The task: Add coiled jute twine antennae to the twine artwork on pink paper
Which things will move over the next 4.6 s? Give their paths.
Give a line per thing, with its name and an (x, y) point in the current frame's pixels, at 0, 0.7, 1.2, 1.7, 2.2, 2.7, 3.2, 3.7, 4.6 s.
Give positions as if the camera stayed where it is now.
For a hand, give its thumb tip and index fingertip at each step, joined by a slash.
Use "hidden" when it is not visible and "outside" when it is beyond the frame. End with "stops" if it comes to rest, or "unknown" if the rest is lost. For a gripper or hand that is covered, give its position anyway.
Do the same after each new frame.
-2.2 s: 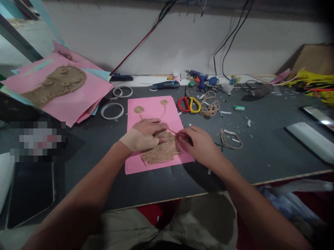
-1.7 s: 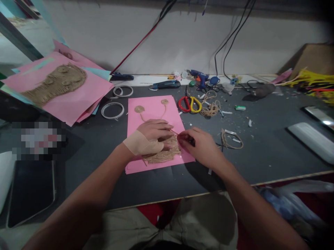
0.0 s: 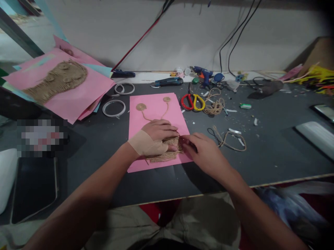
long strand of jute twine: (182, 140) (181, 144) (183, 150) (186, 154) (187, 156) (186, 157) stops
right hand: (186, 143)/(180, 143) (186, 147)/(179, 147) (187, 154)/(182, 153) (192, 160)/(189, 157) (193, 163)/(189, 158) (189, 165)/(185, 160) (180, 168)/(175, 166) (189, 163)/(184, 157) (182, 168)/(179, 161)

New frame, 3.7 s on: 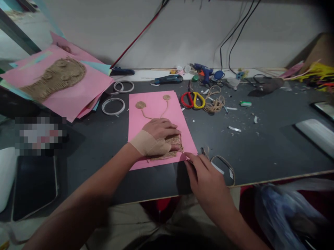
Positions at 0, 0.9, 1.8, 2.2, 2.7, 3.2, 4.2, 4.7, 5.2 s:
left hand: (179, 149)/(180, 134) (179, 149)/(181, 136) (179, 148)/(180, 136) (178, 149)/(180, 135) (178, 149)/(180, 136) (177, 148)/(180, 136) (178, 149)/(180, 136) (178, 149)/(180, 136) (157, 110)/(155, 108)
right hand: (188, 161)/(184, 155) (182, 166)/(178, 159) (182, 163)/(180, 156) (184, 162)/(179, 157) (182, 163)/(178, 157) (181, 161)/(176, 158) (179, 162)/(174, 158) (177, 164)/(172, 159) (175, 165)/(171, 160)

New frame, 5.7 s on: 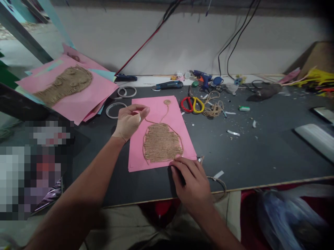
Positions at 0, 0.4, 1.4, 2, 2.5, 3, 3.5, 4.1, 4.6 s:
long strand of jute twine: (182, 156) (181, 156) (180, 162) (180, 162) (180, 162) (180, 162) (180, 162) (181, 165) (181, 147)
left hand: (151, 109)/(148, 111) (151, 113)/(148, 114) (148, 113)/(147, 114) (149, 113)/(147, 114) (149, 113)/(148, 114) (151, 113)/(150, 115) (154, 116)/(155, 114) (142, 117)/(141, 119) (143, 117)/(138, 121)

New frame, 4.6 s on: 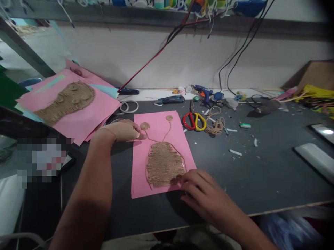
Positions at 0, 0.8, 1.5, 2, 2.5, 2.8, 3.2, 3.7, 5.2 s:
pink paper with twine artwork and coiled antennae: (162, 151) (160, 136) stops
long strand of jute twine: (186, 172) (181, 153) (185, 171) (193, 166) (195, 154) (192, 148) (187, 110) (184, 92) (174, 115)
left hand: (147, 138)/(141, 139) (140, 128)/(136, 127) (142, 131)/(138, 130) (143, 132)/(139, 132) (144, 133)/(140, 133) (144, 133)/(141, 134) (144, 132)/(140, 132) (165, 134)/(164, 129) (127, 102)/(127, 109)
right hand: (185, 191)/(182, 187) (167, 170)/(166, 171) (200, 185)/(200, 182) (212, 172)/(209, 173) (209, 151)/(208, 151) (196, 147)/(196, 150) (191, 108)/(193, 110) (190, 82)/(193, 89) (227, 122)/(224, 120)

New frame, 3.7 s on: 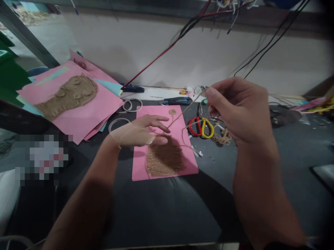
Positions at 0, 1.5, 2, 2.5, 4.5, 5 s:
pink paper with twine artwork and coiled antennae: (162, 141) (162, 141) (162, 141) (162, 141) hidden (165, 154)
long strand of jute twine: (196, 99) (180, 123) (188, 124) (180, 132) stops
left hand: (168, 142)/(168, 136) (128, 106)/(129, 113) (135, 116)/(133, 121) (143, 119)/(139, 122) unknown
right hand: (205, 89)/(207, 96) (242, 137)/(237, 134) (256, 131)/(256, 134) (259, 130)/(262, 131) (187, 129)/(187, 132) (188, 132)/(187, 135)

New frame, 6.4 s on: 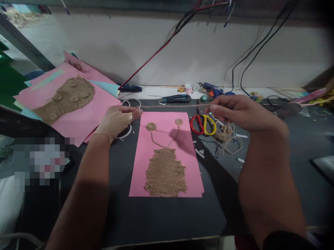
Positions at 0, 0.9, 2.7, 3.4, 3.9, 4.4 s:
long strand of jute twine: (175, 107) (187, 98) (197, 97) (186, 118) (176, 137) (160, 117)
right hand: (209, 108)/(208, 115) (261, 97)/(260, 103) unknown

